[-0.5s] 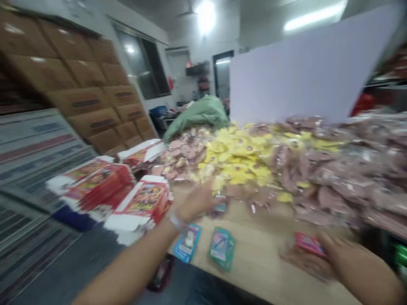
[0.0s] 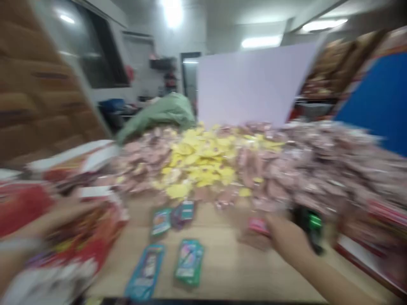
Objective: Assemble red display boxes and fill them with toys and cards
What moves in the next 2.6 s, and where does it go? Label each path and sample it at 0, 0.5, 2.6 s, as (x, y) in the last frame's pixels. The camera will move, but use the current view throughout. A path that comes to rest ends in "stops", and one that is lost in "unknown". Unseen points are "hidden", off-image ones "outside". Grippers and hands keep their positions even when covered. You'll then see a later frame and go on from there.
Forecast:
assembled small red toy box: (365, 272) outside hidden

